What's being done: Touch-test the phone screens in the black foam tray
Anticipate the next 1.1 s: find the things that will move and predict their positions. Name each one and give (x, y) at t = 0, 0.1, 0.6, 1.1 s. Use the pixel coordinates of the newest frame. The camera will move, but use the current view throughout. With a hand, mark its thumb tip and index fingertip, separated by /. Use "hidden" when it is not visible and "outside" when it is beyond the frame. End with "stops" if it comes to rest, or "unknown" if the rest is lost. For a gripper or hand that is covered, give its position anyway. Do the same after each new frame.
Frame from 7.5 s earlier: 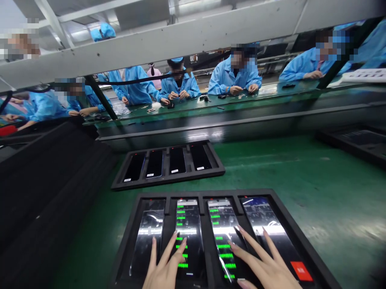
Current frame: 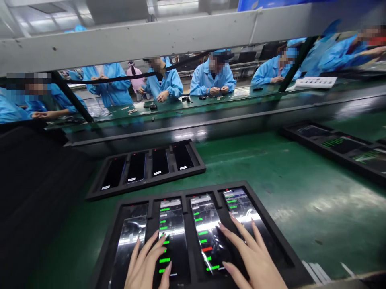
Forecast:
left hand: (162, 259)/(166, 251) (164, 256)/(166, 245) (159, 251)/(156, 240) (161, 266)/(165, 239)
right hand: (228, 256)/(222, 228) (213, 253)/(210, 225) (211, 242)/(209, 217) (215, 259)/(210, 229)

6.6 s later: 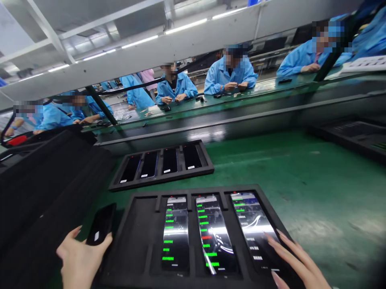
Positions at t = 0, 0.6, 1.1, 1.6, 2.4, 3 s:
black smartphone with white sticker: (100, 231) (101, 241) (101, 241) hidden hidden hidden

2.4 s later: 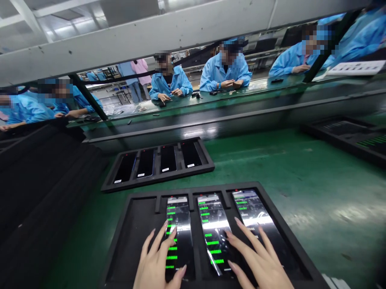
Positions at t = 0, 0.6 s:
right hand: (233, 257)/(226, 234) (224, 254)/(218, 228)

